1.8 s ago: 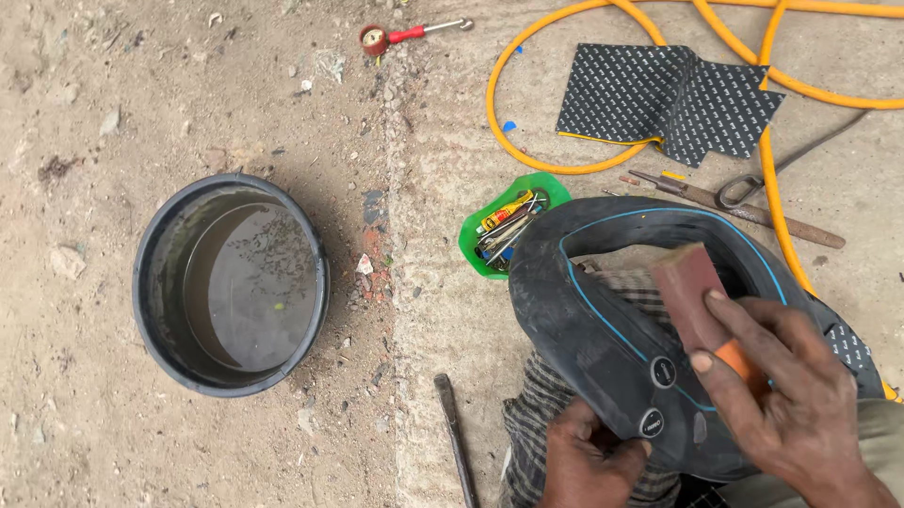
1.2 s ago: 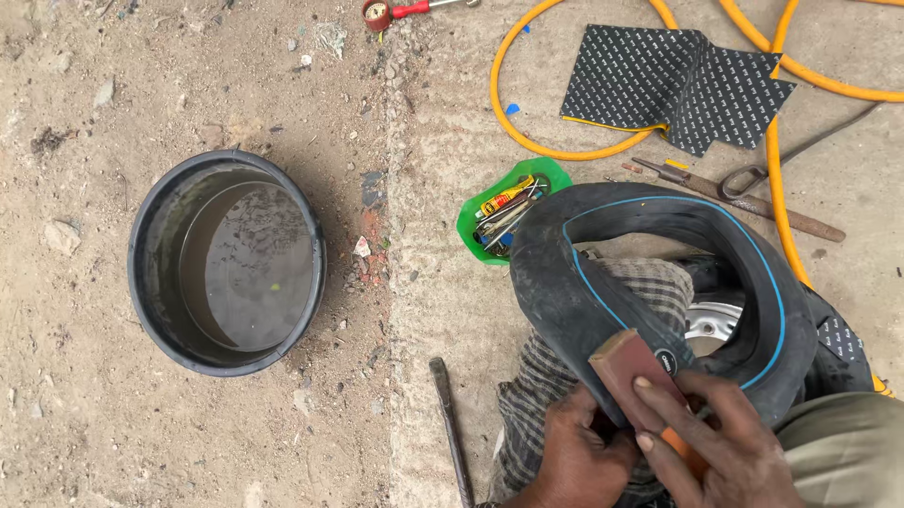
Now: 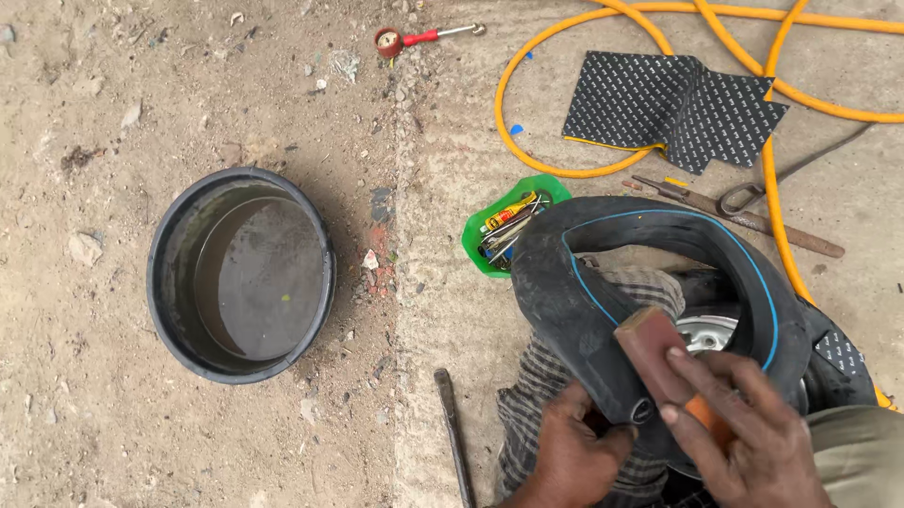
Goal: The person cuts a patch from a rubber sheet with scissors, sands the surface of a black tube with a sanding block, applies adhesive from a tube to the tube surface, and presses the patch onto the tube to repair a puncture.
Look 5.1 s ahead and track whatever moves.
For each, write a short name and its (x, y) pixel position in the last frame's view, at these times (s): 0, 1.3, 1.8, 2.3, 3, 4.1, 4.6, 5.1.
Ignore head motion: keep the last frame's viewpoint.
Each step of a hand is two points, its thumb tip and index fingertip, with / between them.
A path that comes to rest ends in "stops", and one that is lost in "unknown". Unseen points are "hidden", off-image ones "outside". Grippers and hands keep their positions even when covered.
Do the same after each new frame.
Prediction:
black inner tube with blue stripe: (600, 339) (630, 347) (632, 349) (619, 332) (631, 355) (633, 366) (637, 358) (630, 349)
sanding block with orange handle: (667, 367) (678, 398) (651, 428) (648, 370) (688, 379) (600, 273) (645, 263) (678, 296)
left hand: (635, 426)/(633, 386) (624, 419)/(628, 396) (624, 415)/(630, 399) (622, 423)/(626, 404) (618, 422)/(625, 404) (625, 421)/(624, 392) (627, 417)/(625, 381) (627, 412)/(618, 373)
right hand: (644, 393)/(647, 333) (660, 418)/(683, 369) (641, 443)/(654, 395) (639, 400)/(648, 354) (669, 402)/(684, 351) (620, 320)/(627, 277) (642, 316)/(653, 272) (645, 341)/(660, 290)

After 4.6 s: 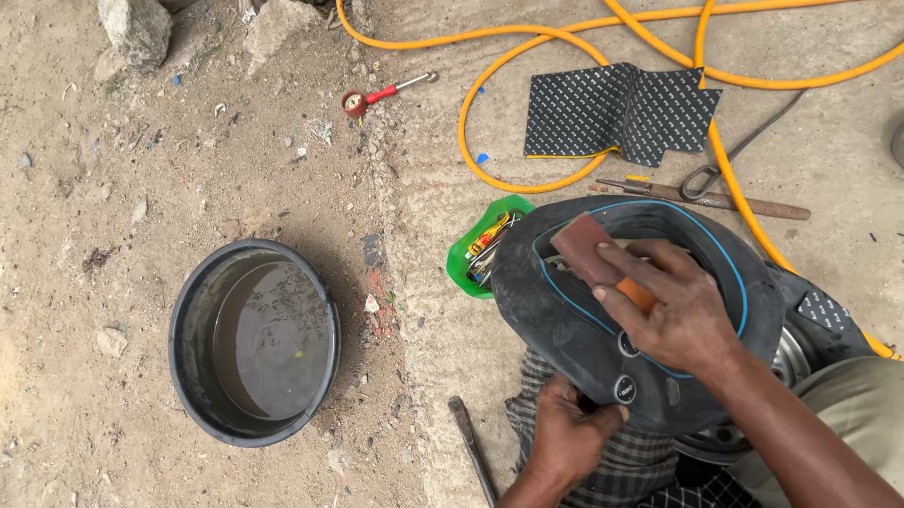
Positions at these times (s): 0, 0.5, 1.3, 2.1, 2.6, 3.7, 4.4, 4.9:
black inner tube with blue stripe: (590, 347) (582, 340) (585, 339) (567, 317) stops
sanding block with orange handle: (599, 260) (628, 285) (832, 219) (807, 299) stops
yellow adhesive tube: (489, 234) (489, 234) (489, 234) (489, 234) (492, 220) (636, 323) (623, 326) (632, 327)
left hand: (625, 409)/(617, 374) (624, 403)/(609, 367) (618, 401)/(600, 357) (499, 237)/(491, 234) (494, 245)/(483, 242) (579, 360)/(580, 338) (572, 351)/(573, 329) (577, 353)/(572, 323)
right hand: (615, 308)/(615, 266) (618, 331)/(620, 282) (795, 230)/(826, 209) outside unknown

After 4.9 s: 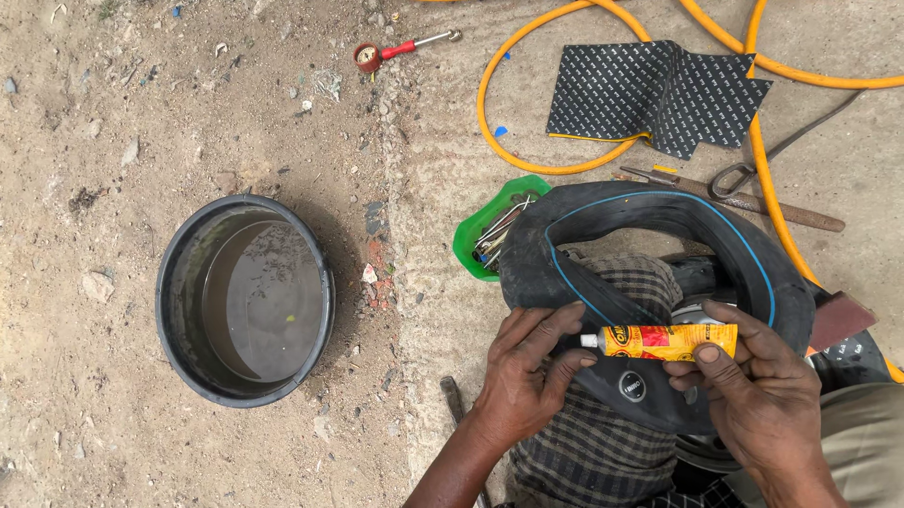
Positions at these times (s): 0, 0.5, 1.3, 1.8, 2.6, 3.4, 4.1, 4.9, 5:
yellow adhesive tube: (667, 341) (662, 344) (660, 354) (661, 357) (664, 366) (642, 334) (647, 353) (597, 333) (593, 331)
small white cap: (589, 340) (589, 341) (593, 351) (577, 355) (581, 358) (578, 354) (562, 351) (546, 347) (544, 350)
left hand: (588, 353)/(586, 321) (590, 356)/(589, 324) (591, 357)/(592, 345) (574, 365)/(577, 343) (576, 367)/(581, 348) (570, 363)/(577, 344) (563, 364)/(584, 343) (539, 358)/(548, 314) (535, 362)/(541, 318)
right hand: (708, 350)/(704, 309) (708, 349)/(703, 311) (720, 361)/(721, 320) (707, 371)/(721, 317) (708, 384)/(714, 324) (682, 346)/(689, 292) (688, 368)/(693, 315) (632, 342)/(630, 287) (630, 336)/(630, 282)

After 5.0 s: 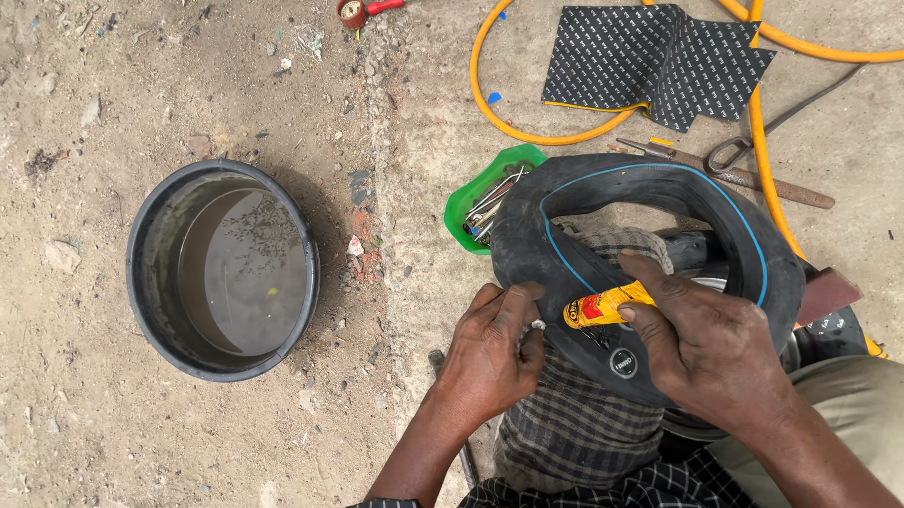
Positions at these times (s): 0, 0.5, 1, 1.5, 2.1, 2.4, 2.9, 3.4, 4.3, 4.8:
yellow adhesive tube: (610, 305) (636, 291) (641, 300) (658, 316) (626, 334) (662, 335) (668, 320) (680, 307) stops
small white cap: (538, 325) (542, 330) (547, 329) (547, 327) (547, 330) (562, 334) (566, 326) (585, 319) (583, 317) (586, 310)
left hand: (528, 336)/(536, 292) (535, 342)/(538, 299) (538, 341)/(543, 296) (539, 340)/(543, 295) (540, 342)/(545, 297) (557, 343)/(558, 311) (560, 332)/(567, 320) (579, 327)/(583, 314) (578, 322)/(583, 310) (579, 318)/(582, 303)
right hand: (628, 310)/(630, 256) (652, 296)/(656, 247) (660, 308)/(665, 258) (672, 320)/(683, 273) (646, 344)/(647, 291) (684, 346)/(692, 293) (693, 323)/(706, 273) (726, 306)/(736, 261) (720, 318)/(738, 268) (728, 315)/(740, 267)

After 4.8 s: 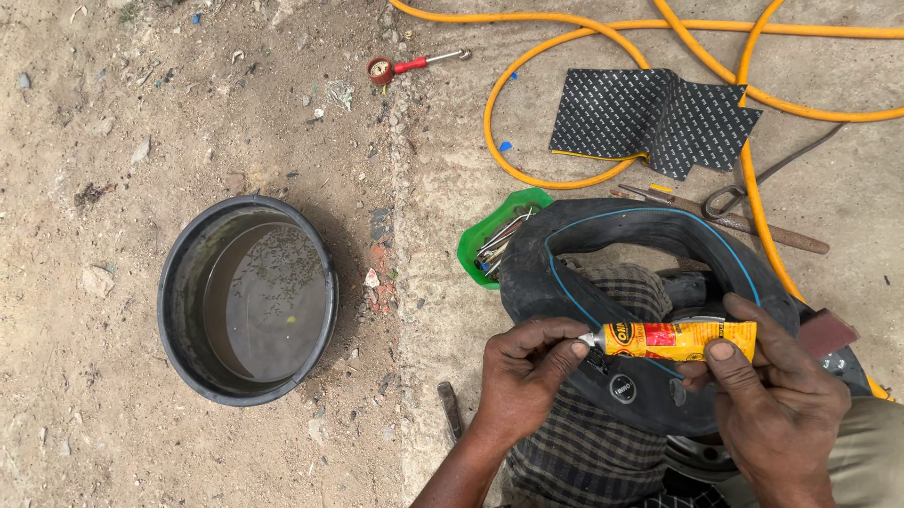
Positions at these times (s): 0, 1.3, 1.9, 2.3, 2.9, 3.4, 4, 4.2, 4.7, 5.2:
black inner tube with blue stripe: (588, 313) (588, 313) (588, 313) (588, 313) (588, 313) (588, 313) (603, 321) (606, 320) (582, 314) (580, 310)
yellow adhesive tube: (678, 340) (664, 341) (661, 332) (654, 329) (634, 313) (492, 242) (505, 224) stops
small white cap: (588, 340) (579, 339) (579, 326) (574, 325) (559, 319) hidden hidden hidden hidden hidden
left hand: (581, 347)/(584, 334) (576, 349)/(578, 335) (565, 335)/(557, 302) (571, 328)/(565, 310) (575, 345)/(559, 295) (477, 259)/(464, 259) (554, 338)/(567, 356) (546, 333)/(562, 360) stops
right hand: (721, 348)/(731, 303) (707, 345)/(707, 308) (703, 336)/(700, 304) (698, 333)/(695, 300) (671, 308)/(667, 279) (715, 308)/(723, 283) (617, 412)/(609, 363) (594, 418)/(591, 361) (583, 419)/(582, 364) (573, 412)/(576, 359)

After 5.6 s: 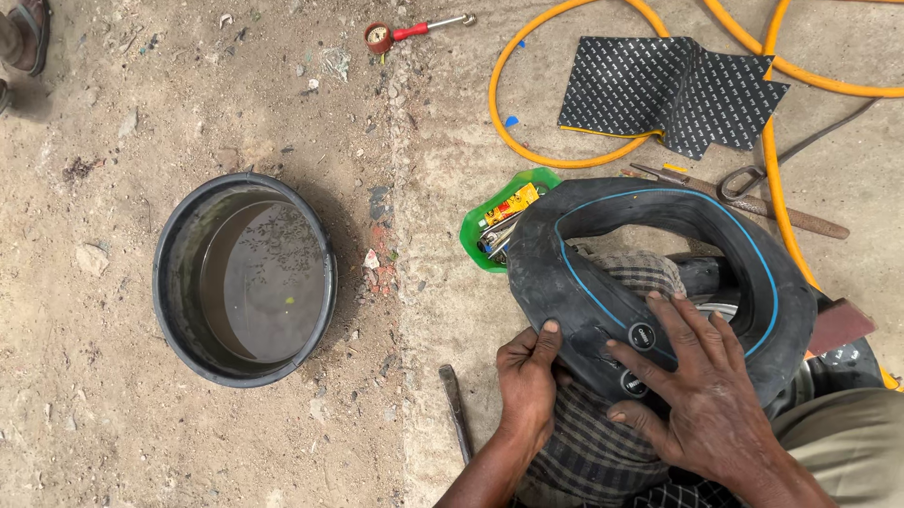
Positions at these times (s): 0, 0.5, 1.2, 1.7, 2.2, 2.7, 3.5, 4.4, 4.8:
black inner tube with blue stripe: (602, 322) (595, 316) (609, 329) (615, 328) (607, 324) (603, 328) (583, 320) (632, 332) (542, 329)
left hand: (551, 321)/(566, 354) (556, 321)/(569, 353) (553, 321)/(566, 356) (552, 321)/(564, 355) (552, 320)/(562, 356) (554, 317)/(571, 346) (552, 321)/(560, 357) (506, 326)/(519, 334) (449, 302)/(458, 308)
right hand: (604, 415)/(608, 350) (602, 407)/(604, 344) (614, 426)/(618, 370) (609, 427)/(614, 363) (609, 416)/(615, 353) (593, 402)/(596, 339) (581, 385)/(595, 333) outside (896, 406)/outside

